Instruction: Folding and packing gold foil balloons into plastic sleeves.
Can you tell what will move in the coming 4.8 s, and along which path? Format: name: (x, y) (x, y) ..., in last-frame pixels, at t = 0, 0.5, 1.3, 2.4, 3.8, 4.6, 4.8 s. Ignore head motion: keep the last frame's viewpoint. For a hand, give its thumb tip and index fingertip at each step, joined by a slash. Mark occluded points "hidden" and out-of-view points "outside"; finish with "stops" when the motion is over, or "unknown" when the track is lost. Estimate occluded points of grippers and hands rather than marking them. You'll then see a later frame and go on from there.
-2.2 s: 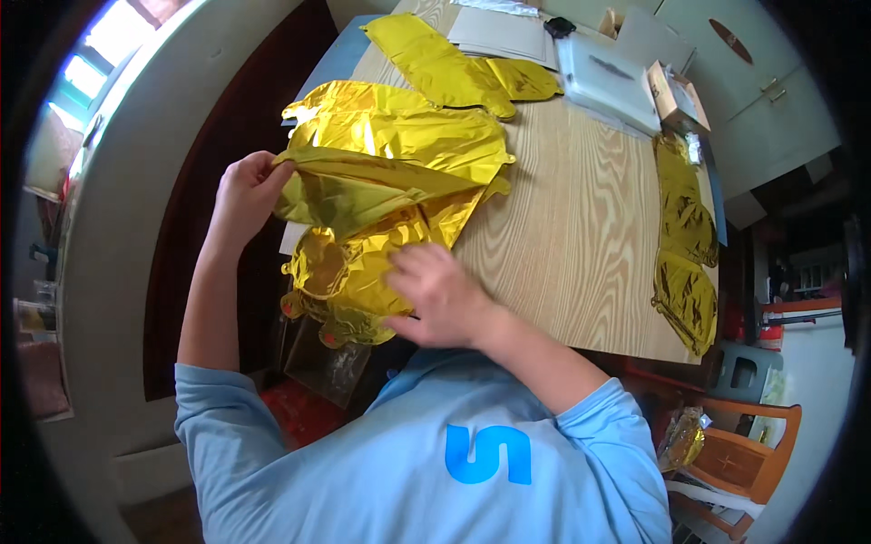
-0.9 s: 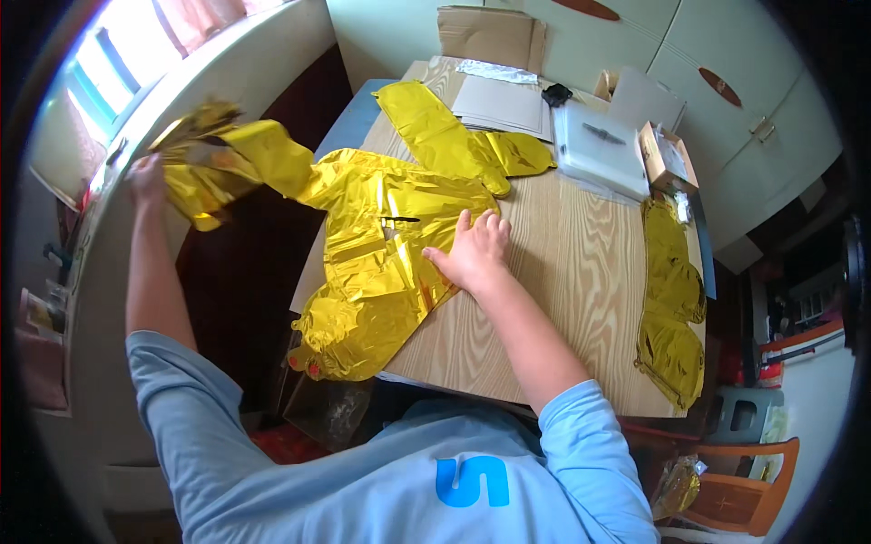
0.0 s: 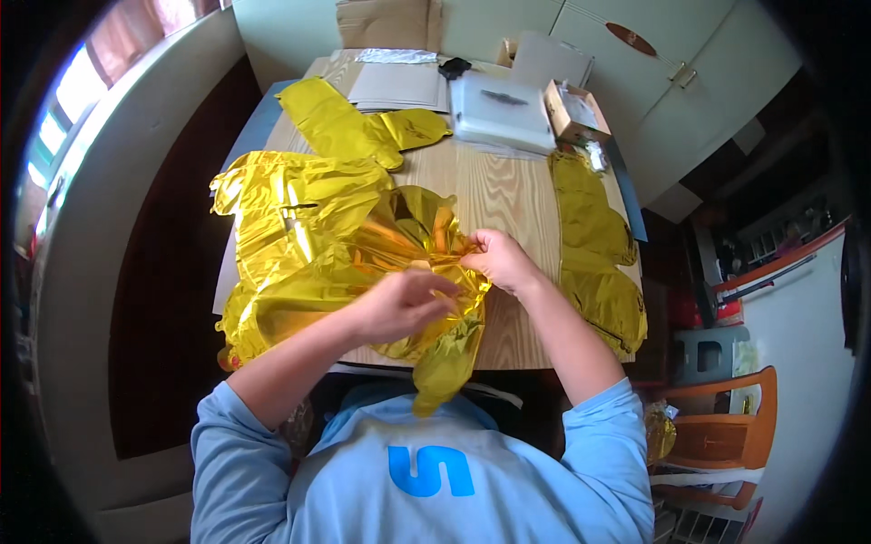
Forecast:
gold foil letter A balloon: (401, 265) (451, 273) (463, 298) (460, 289) stops
gold foil letter B balloon: (596, 252) (596, 252) (596, 252) (594, 236) (691, 265) (740, 354) (743, 303)
left hand: (444, 311)/(451, 280) (441, 278)/(442, 226) (452, 302)/(461, 243) (420, 268)/(423, 223) (560, 166)/(550, 166) unknown
right hand: (457, 256)/(454, 244) (526, 287)/(523, 244) (582, 316)/(577, 309) (649, 172)/(644, 169) (704, 285)/(703, 258) (764, 346)/(764, 335) (775, 306)/(772, 296)

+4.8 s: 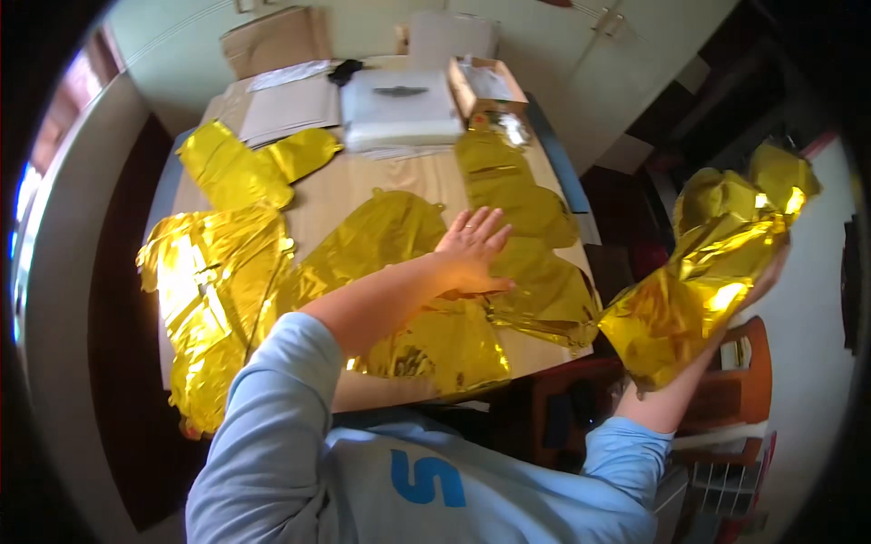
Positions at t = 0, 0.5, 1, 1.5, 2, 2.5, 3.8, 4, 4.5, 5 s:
gold foil letter B balloon: (710, 265) (555, 189) (390, 285) (393, 287) (408, 283) stops
gold foil letter Y balloon: (252, 166) (252, 166) (252, 166) (252, 166) (252, 166) (244, 167) (245, 159) (241, 144) (174, 117) (140, 101)
left hand: (506, 284)/(502, 223) (440, 252)/(429, 208) (336, 376)/(320, 331) (269, 247)/(266, 231) (282, 199)/(279, 198) (272, 179)/(267, 174) (264, 169)/(262, 163) (242, 139)/(241, 146) (131, 100)/(133, 106) (113, 98)/(116, 90)
right hand: (751, 269)/(745, 256) (547, 62)/(541, 71) (355, 207)/(367, 205) (363, 233)/(371, 201) (347, 212)/(351, 190) (305, 208)/(303, 186) (287, 194)/(287, 185) (283, 200)/(290, 188) (271, 194)/(269, 170) (236, 151)/(255, 88)

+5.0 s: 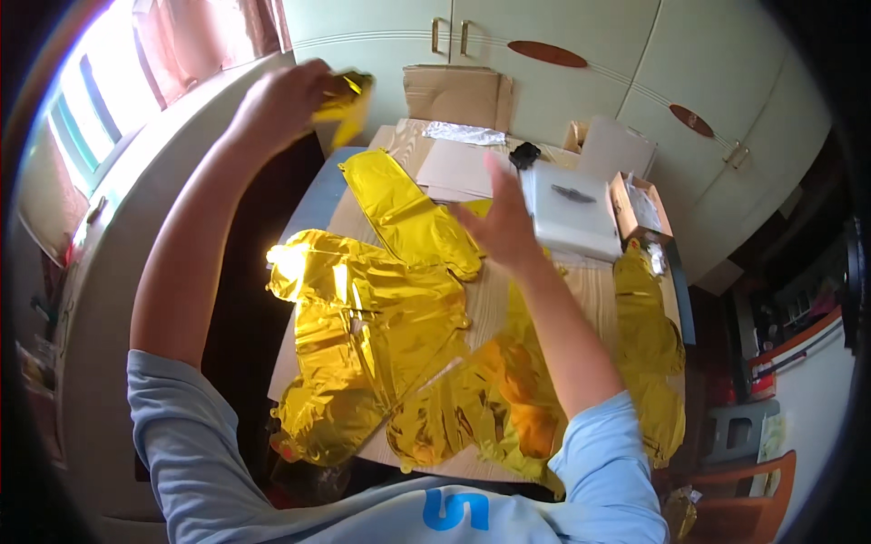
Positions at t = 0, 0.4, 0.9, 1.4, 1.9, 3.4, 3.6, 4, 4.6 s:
gold foil letter Y balloon: (340, 102) (541, 258) (578, 382) (532, 399) (533, 404) (531, 410) (534, 413) (537, 415) (531, 407)
left hand: (324, 83)/(327, 76) (492, 298)/(519, 281) (496, 442)/(507, 402) (477, 443)/(496, 406) (476, 445)/(498, 408) (497, 431)/(513, 399) (505, 426)/(519, 400) (517, 426)/(539, 406) (505, 423)/(543, 405)
right hand: (451, 213)/(484, 160) (537, 209)/(542, 205) (631, 425)/(627, 411) (547, 478)/(548, 465) (548, 485)/(549, 471) (564, 492)/(550, 495) (566, 483)/(553, 486) (576, 477)/(578, 480) (564, 467)/(568, 451)

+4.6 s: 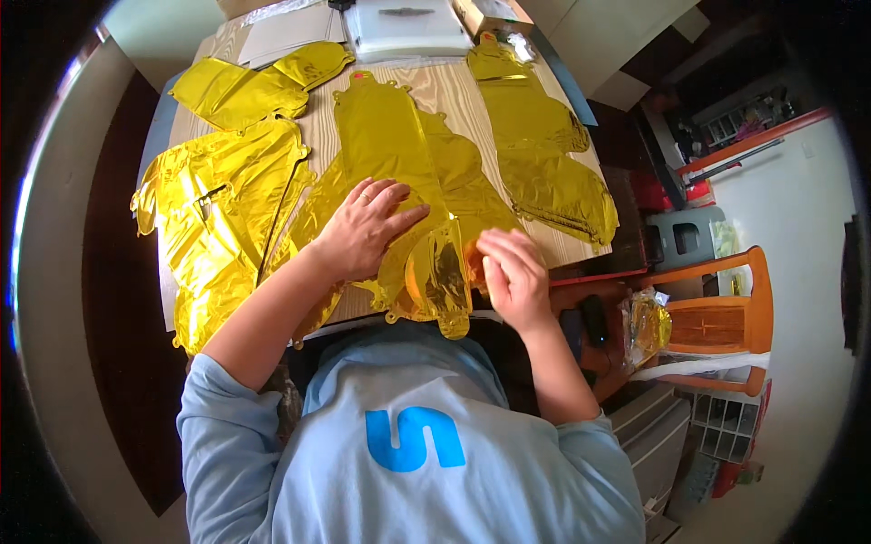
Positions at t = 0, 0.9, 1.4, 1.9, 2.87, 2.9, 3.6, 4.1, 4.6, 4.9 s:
gold foil letter B balloon: (460, 177) (460, 177) (460, 177) (460, 177) (427, 161) (427, 162) (422, 161) (410, 181) stops
left hand: (393, 242)/(426, 206) (390, 241)/(423, 206) (427, 250)/(450, 224) (424, 249)/(448, 223) (402, 210)/(408, 178) (402, 211)/(408, 178) (390, 204)/(392, 172) (345, 252)/(336, 209) (343, 222)/(344, 184) (340, 220)/(338, 181)
right hand: (477, 269)/(474, 249) (450, 276)/(444, 241) (455, 292)/(446, 250) (467, 300)/(455, 281) (418, 164)/(409, 149) (424, 161)/(415, 146) (424, 182)/(415, 147) unknown

